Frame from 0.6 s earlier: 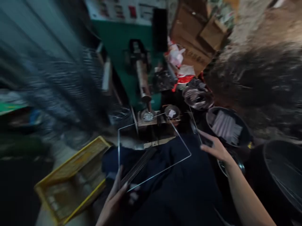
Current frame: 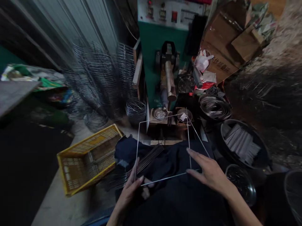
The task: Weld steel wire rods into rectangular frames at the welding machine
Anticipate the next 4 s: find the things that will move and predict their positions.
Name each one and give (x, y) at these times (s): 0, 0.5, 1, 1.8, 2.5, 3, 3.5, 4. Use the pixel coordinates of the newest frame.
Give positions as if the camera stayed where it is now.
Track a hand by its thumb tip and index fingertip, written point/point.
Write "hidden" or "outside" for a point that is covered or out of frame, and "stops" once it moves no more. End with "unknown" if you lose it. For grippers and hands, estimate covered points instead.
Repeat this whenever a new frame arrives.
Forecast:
rectangular steel wire frame: (165, 148) (183, 156) (173, 156) (167, 153) (172, 148) (176, 151) (176, 150) (176, 148)
straight steel wire rod: (198, 137) (165, 149) (170, 146) (165, 147) (171, 147) (174, 148) stops
left hand: (144, 177)/(138, 162) (151, 179)/(148, 159) (138, 188)/(141, 160) (131, 191)/(138, 163) (145, 181)/(138, 163) (147, 184)/(143, 164) (146, 183)/(141, 163) (147, 181)/(142, 161)
right hand: (191, 171)/(188, 151) (174, 179)/(167, 162) (176, 183)/(171, 163) (174, 183)/(168, 164) (180, 182)/(171, 162) (182, 186)/(173, 164) (183, 185)/(174, 163) (182, 183)/(174, 161)

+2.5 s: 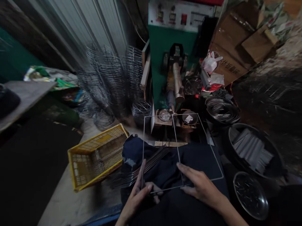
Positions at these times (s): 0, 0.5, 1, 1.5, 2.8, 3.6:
rectangular steel wire frame: (179, 151) (183, 154) (183, 153) (183, 151) (171, 99) (170, 97)
straight steel wire rod: (177, 149) (181, 151) (180, 151) (181, 151) (170, 97) (168, 95)
left hand: (152, 183)/(144, 164) (153, 185)/(149, 165) (153, 185)/(147, 164) (153, 183)/(149, 162) (155, 115)/(148, 106) (154, 115)/(148, 107)
right hand: (187, 187)/(178, 165) (189, 191)/(180, 167) (190, 190)/(181, 167) (189, 188)/(181, 164) (178, 114)/(178, 106) (172, 106)/(173, 107)

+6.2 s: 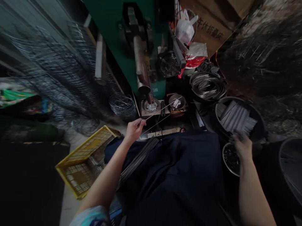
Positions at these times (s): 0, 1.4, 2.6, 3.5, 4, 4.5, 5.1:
rectangular steel wire frame: (158, 117) (147, 111) (144, 108) (149, 103) (102, 139) (40, 178) hidden
straight steel wire rod: (158, 117) (147, 111) (144, 108) (149, 103) hidden hidden hidden
left hand: (145, 121)/(145, 126) (134, 129)/(138, 134) (132, 126)/(134, 132) (135, 116)/(136, 123) (104, 146)/(102, 150) (50, 187)/(64, 183) (83, 177)/(86, 178)
right hand: (233, 135)/(234, 131) (150, 111)/(153, 115) (147, 109)/(150, 113) (155, 108)/(156, 113) (153, 159)/(157, 160) stops

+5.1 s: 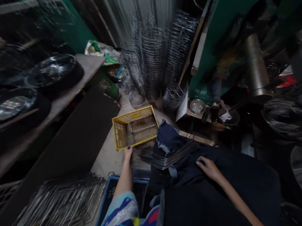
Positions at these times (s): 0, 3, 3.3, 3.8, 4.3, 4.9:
rectangular steel wire frame: hidden (244, 173) (239, 174) (245, 171) (271, 187) (259, 181)
left hand: (134, 138)/(134, 140) (211, 185)/(202, 164) (210, 171)/(207, 169) (208, 166)/(206, 167) (270, 176)/(272, 155) outside
right hand: (197, 161)/(197, 163) outside/(291, 152) (288, 148)/(279, 154) outside outside outside/(295, 213)

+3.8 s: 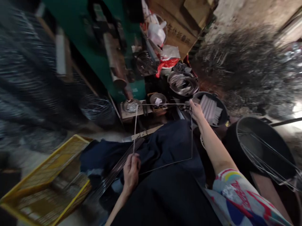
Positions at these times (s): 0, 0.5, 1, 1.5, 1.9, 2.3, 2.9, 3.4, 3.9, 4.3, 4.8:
rectangular steel wire frame: (164, 137) (167, 138) (162, 139) (156, 144) (158, 145) (156, 143) (162, 142) (169, 142) (173, 138) (170, 132) (170, 133)
left hand: (137, 155)/(140, 156) (161, 132)/(156, 119) (188, 101)/(185, 103) (192, 106)/(186, 109) (177, 103)/(177, 104) (152, 112)/(155, 107) (132, 166)/(131, 157) (138, 153)/(142, 153) (144, 147)/(147, 152) (137, 143)/(139, 148) (137, 141)/(138, 147)
right hand: (191, 100)/(188, 106) (194, 125)/(189, 128) (195, 132)/(190, 140) (191, 134)/(187, 142) (189, 134)/(184, 137) (199, 117)/(192, 119) (181, 104)/(181, 108) (156, 102)/(158, 103) (156, 99)/(159, 104) (176, 98)/(180, 104) (193, 107)/(194, 115)

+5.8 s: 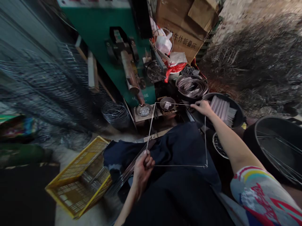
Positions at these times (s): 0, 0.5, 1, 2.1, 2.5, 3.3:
rectangular steel wire frame: (178, 135) (171, 135) (172, 134) (172, 130) (172, 138) (168, 140)
left hand: (147, 148)/(148, 152) (145, 147)/(147, 148) (148, 153)/(151, 150) (148, 147)/(150, 148) (146, 156)/(147, 157) (134, 122)/(134, 120)
right hand: (190, 104)/(194, 108) (190, 103)/(190, 107) (190, 105)/(193, 110) (195, 114)/(194, 117) (193, 113)/(194, 116) (189, 119)/(189, 123)

